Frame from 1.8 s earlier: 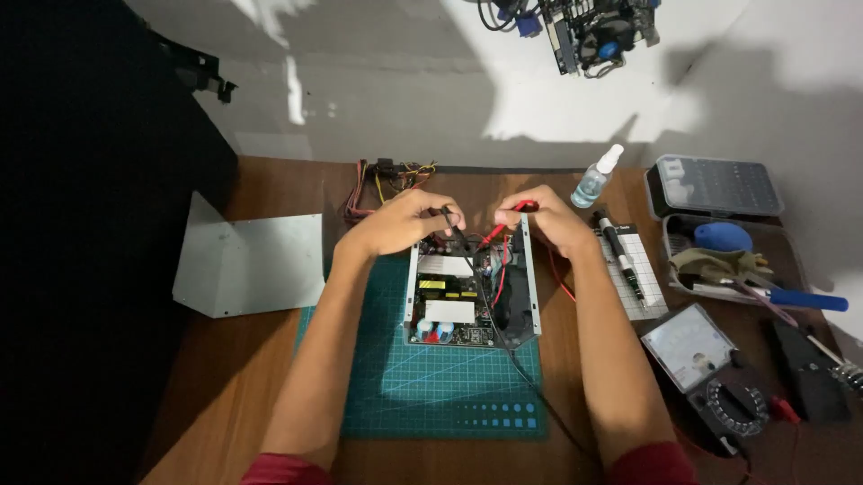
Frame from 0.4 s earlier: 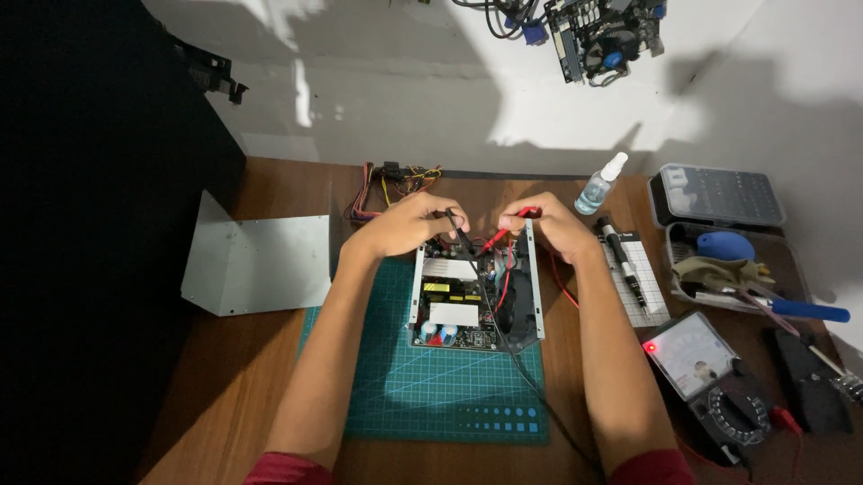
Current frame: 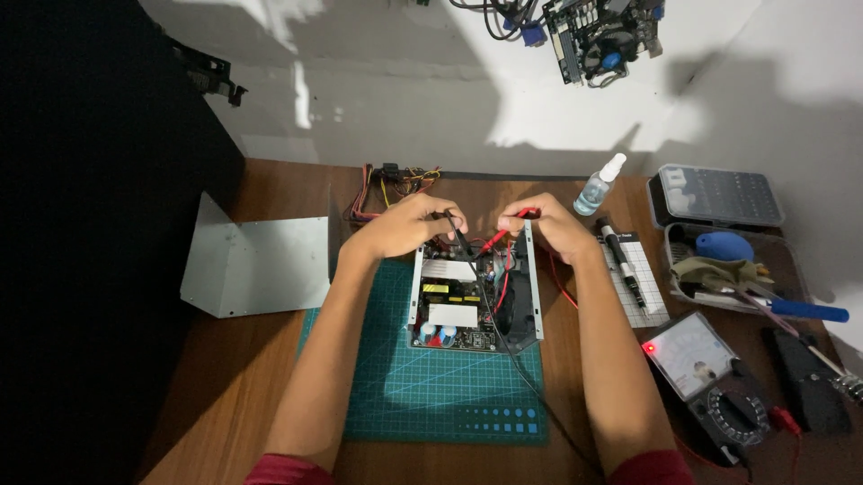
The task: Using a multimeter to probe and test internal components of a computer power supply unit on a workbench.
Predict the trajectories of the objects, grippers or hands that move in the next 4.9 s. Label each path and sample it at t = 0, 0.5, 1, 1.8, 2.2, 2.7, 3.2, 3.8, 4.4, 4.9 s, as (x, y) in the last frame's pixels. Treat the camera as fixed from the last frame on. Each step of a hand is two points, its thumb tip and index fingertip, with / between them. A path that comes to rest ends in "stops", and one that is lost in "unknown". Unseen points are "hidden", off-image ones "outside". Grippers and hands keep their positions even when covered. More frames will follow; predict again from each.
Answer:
red multimeter probe: (502, 234) (502, 235) (500, 233) (500, 235) (503, 234) (517, 198) (518, 194) (519, 190) (485, 178) (482, 155)
black multimeter probe: (460, 236) (458, 235) (458, 236) (458, 237) (453, 234) (443, 226) (432, 217) (436, 217) (438, 213) (429, 205)
open computer power supply unit: (475, 291) (475, 291) (475, 291) (475, 291) (475, 291) (473, 291) (473, 282) (470, 283) (473, 279) (469, 261)
left hand: (463, 220)/(465, 240) (466, 223)/(466, 240) (465, 226)/(465, 241) (464, 224)/(464, 242) (461, 220)/(456, 239) (453, 212)/(436, 236) (437, 200)/(424, 227) (450, 216)/(453, 224) (443, 202)/(450, 217) (431, 185)/(442, 198)
right hand: (495, 224)/(497, 224) (498, 224)/(501, 225) (492, 225)/(494, 227) (490, 226)/(494, 228) (502, 220)/(503, 223) (541, 189)/(527, 193) (542, 191)/(531, 190) (542, 187)/(530, 186) (505, 182)/(490, 178) (503, 160)/(490, 156)

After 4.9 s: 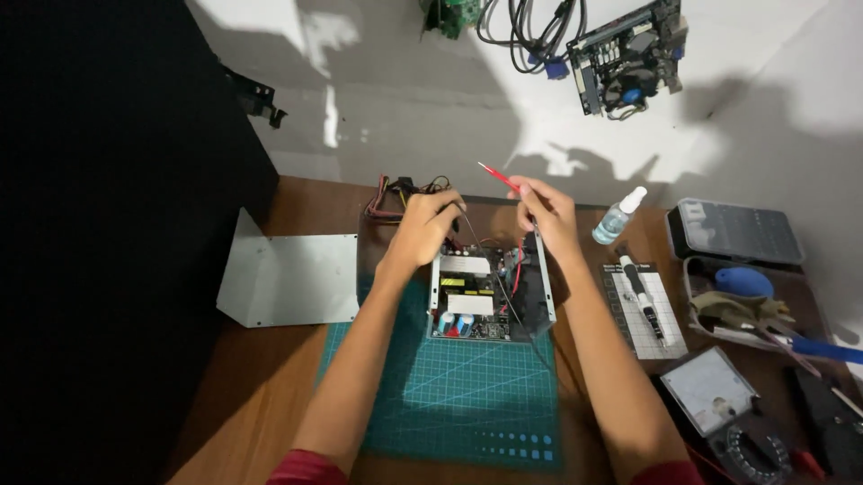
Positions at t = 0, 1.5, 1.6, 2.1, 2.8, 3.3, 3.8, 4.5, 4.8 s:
red multimeter probe: (506, 181) (512, 249) (515, 254) (508, 266) (503, 270) stops
black multimeter probe: (453, 226) (471, 252) (480, 256) (479, 259) stops
left hand: (456, 208)/(466, 220) (488, 262)/(474, 264) (496, 265)/(481, 266) (495, 273)/(477, 273) (488, 269)/(479, 277) (487, 273)/(478, 278) stops
right hand: (525, 187)/(512, 182) (504, 229)/(524, 247) (508, 231)/(527, 249) (497, 246)/(518, 262) (500, 255)/(515, 267) (499, 258)/(514, 271) (499, 253)/(514, 267) (500, 253)/(520, 269) (500, 255)/(520, 269)

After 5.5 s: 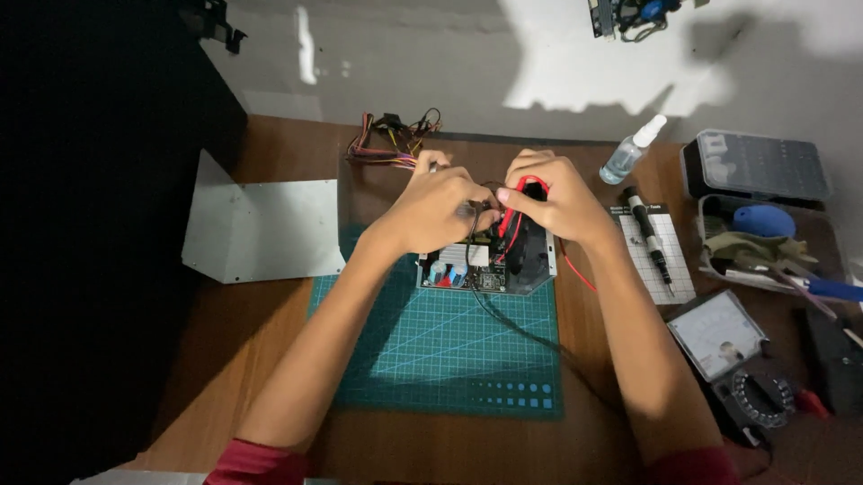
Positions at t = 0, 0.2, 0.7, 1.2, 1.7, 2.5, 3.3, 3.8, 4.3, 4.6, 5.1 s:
right hand: (499, 193)/(519, 209) (498, 196)/(519, 210) (501, 200)/(517, 214) (501, 198)/(516, 215) (500, 198)/(519, 217) (492, 208)/(512, 221) stops

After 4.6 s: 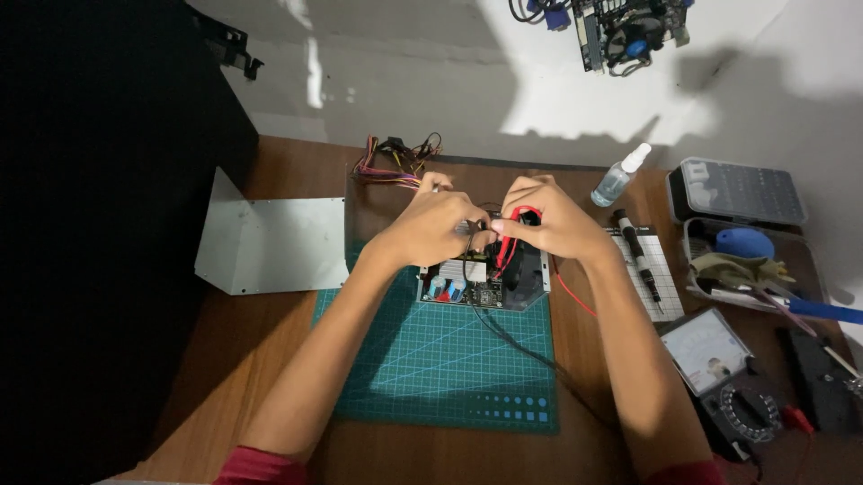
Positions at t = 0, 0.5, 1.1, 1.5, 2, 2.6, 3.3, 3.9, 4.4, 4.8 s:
black multimeter probe: (475, 230) (476, 231) (476, 232) (475, 232) (477, 235) (486, 246) (484, 249) stops
left hand: (489, 246)/(473, 251) (487, 250)/(471, 250) (485, 249)/(472, 251) (488, 249)/(472, 251) (496, 249)/(475, 250) (499, 234)/(482, 242) (496, 268)/(487, 251) (496, 272)/(494, 257) (497, 270)/(487, 262) (493, 269)/(486, 263)
right hand: (493, 226)/(510, 241) (495, 228)/(511, 242) (494, 227)/(509, 240) (493, 228)/(508, 241) (493, 245)/(514, 252) (496, 250)/(506, 252) (495, 253)/(514, 256) (494, 236)/(506, 249) (493, 232)/(511, 247) (492, 232)/(532, 242)

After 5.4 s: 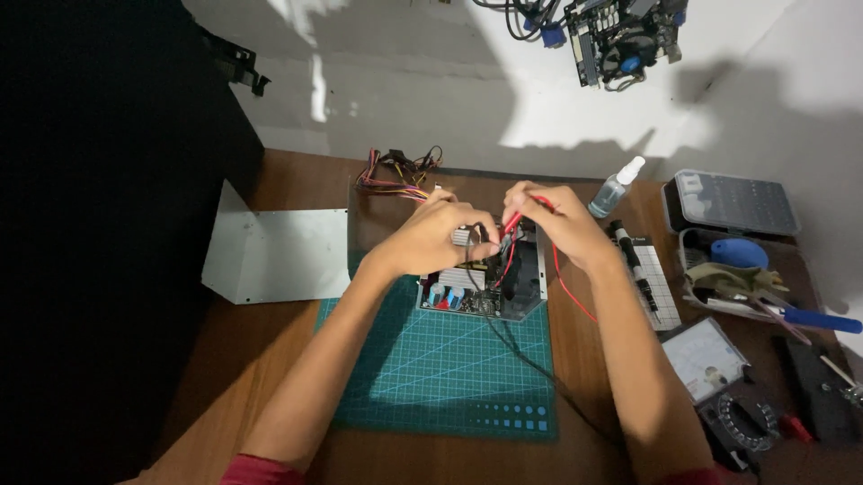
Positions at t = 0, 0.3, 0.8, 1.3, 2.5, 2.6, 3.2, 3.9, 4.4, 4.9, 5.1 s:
red multimeter probe: (516, 218) (528, 187) (539, 185) (507, 205) (501, 219) stops
black multimeter probe: (481, 238) (480, 234) (484, 218) (471, 207) (477, 218) stops
left hand: (493, 260)/(486, 251) (492, 238)/(490, 238) (491, 216)/(486, 218) (480, 212)/(480, 209) (478, 225)/(479, 219) stops
right hand: (512, 196)/(509, 227) (577, 163)/(542, 175) (566, 179)/(547, 177) (509, 182)/(509, 194) (498, 208)/(499, 214) stops

